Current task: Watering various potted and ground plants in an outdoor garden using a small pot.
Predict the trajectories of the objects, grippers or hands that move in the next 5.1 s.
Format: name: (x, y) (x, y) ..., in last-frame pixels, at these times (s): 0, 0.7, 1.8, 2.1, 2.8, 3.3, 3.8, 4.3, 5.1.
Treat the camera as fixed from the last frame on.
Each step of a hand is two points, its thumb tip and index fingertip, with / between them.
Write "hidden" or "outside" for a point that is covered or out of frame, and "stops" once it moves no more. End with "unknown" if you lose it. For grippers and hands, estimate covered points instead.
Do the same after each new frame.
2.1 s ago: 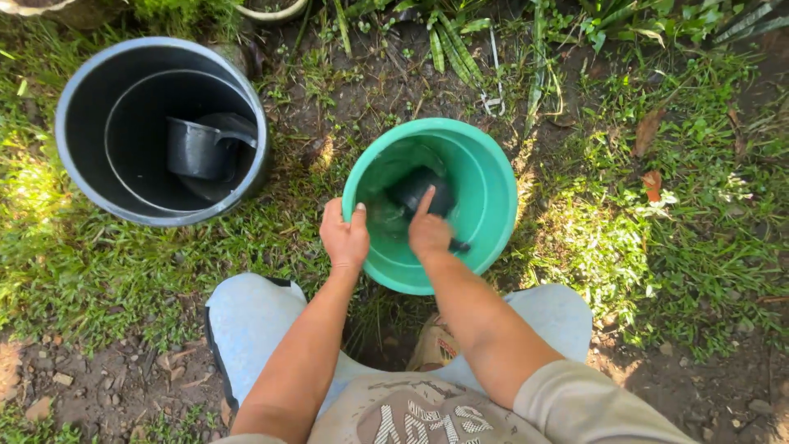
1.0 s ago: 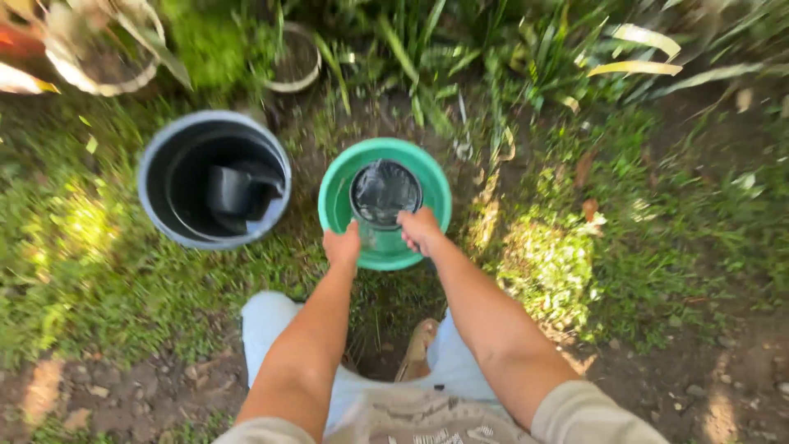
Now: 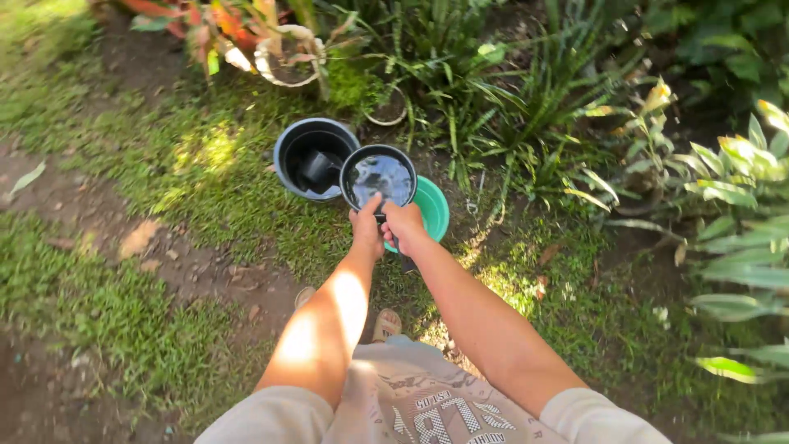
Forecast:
black water dipper with long handle: (378, 180) (186, 187) outside outside outside outside outside outside outside
left hand: (377, 194)/(372, 197) (182, 208)/(184, 211) outside outside outside outside outside outside outside
right hand: (385, 205)/(385, 219) (207, 189)/(217, 193) outside outside outside outside outside outside outside

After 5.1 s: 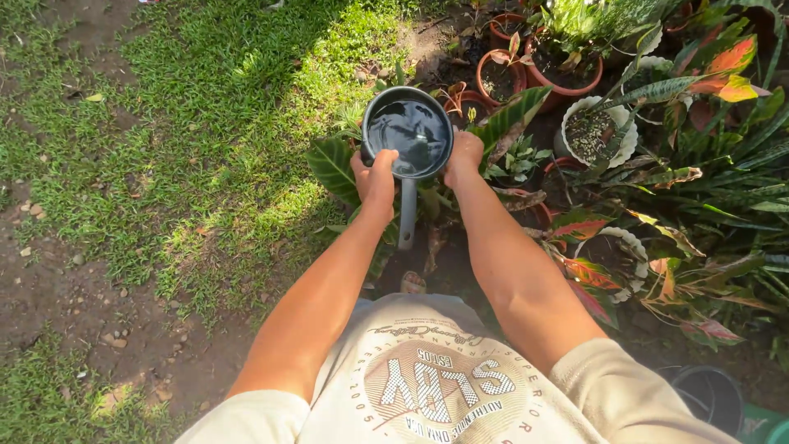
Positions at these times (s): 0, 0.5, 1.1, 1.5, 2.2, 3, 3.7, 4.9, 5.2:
black water dipper with long handle: (407, 133) (415, 117) (424, 115) (416, 112) (398, 130) (363, 129) (371, 130) (385, 116) (383, 113)
left hand: (392, 152)/(365, 148) (403, 135)/(354, 130) (410, 139)/(381, 131) (404, 130)/(382, 131) (383, 145)/(338, 137) (349, 147)/(316, 140) (356, 146)/(320, 146) (372, 131)/(333, 129) (367, 134)/(349, 133)
right hand: (451, 124)/(444, 134) (447, 124)/(445, 127) (452, 129)/(448, 132) (457, 110)/(450, 114) (428, 135)/(421, 136) (392, 138)/(391, 144) (414, 134)/(408, 146) (413, 128)/(412, 131) (427, 104)/(417, 119)

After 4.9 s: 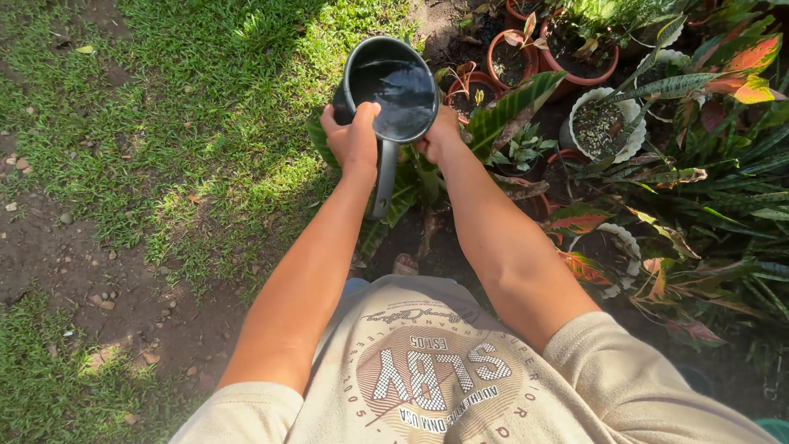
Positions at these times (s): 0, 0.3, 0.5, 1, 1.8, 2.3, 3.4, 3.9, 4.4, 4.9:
black water dipper with long handle: (388, 90) (387, 86) (402, 87) (448, 109) (460, 189) (540, 205) (643, 182) (553, 153) (435, 122) (397, 103)
left hand: (374, 105)/(332, 100) (368, 107)/(349, 106) (380, 107)/(359, 102) (424, 124)/(407, 117) (431, 201)/(426, 178) (520, 213)/(486, 168) (628, 193)/(582, 150) (533, 169)/(512, 157) (410, 140)/(390, 126) (380, 119)/(331, 91)
right hand: (417, 106)/(416, 109) (433, 81)/(422, 96) (448, 88)/(433, 103) (497, 127)/(482, 134) (491, 202)/(479, 206) (555, 231)/(546, 229) (643, 198)/(637, 197) (592, 158)/(582, 162) (473, 144)/(465, 143) (431, 113)/(427, 117)

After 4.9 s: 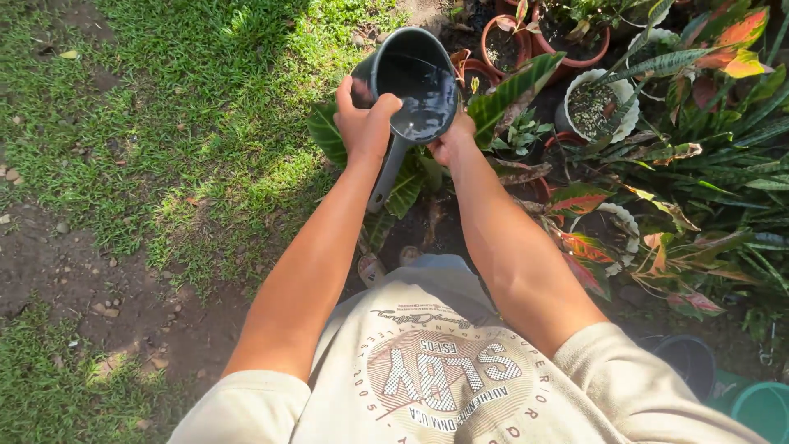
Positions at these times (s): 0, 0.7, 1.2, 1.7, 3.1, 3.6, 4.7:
black water dipper with long handle: (411, 85) (340, 77) (215, 87) (149, 53) outside outside outside
left hand: (395, 102)/(343, 77) (320, 100)/(312, 97) (184, 107)/(186, 89) (124, 73)/(129, 58) outside outside outside
right hand: (440, 96)/(436, 100) (394, 55)/(369, 64) (259, 64)/(230, 65) (186, 20)/(163, 26) outside outside outside

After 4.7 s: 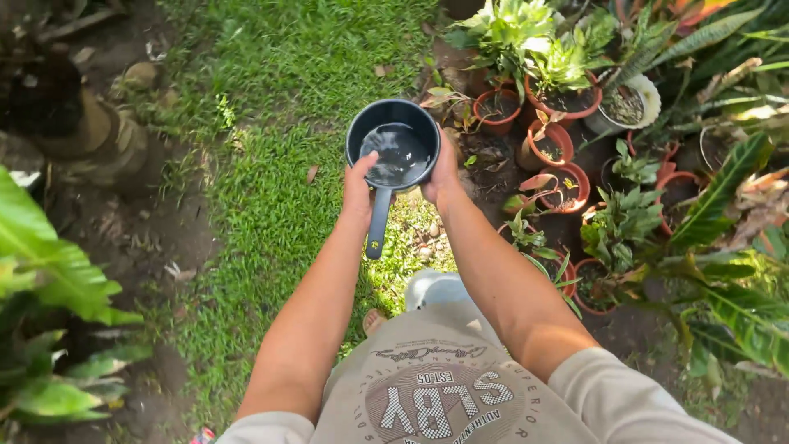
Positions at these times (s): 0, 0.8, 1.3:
black water dipper with long handle: (393, 144) (412, 5) outside
left hand: (373, 155)/(371, 151) (393, 7)/(394, 4) outside
right hand: (438, 122)/(415, 122) outside outside

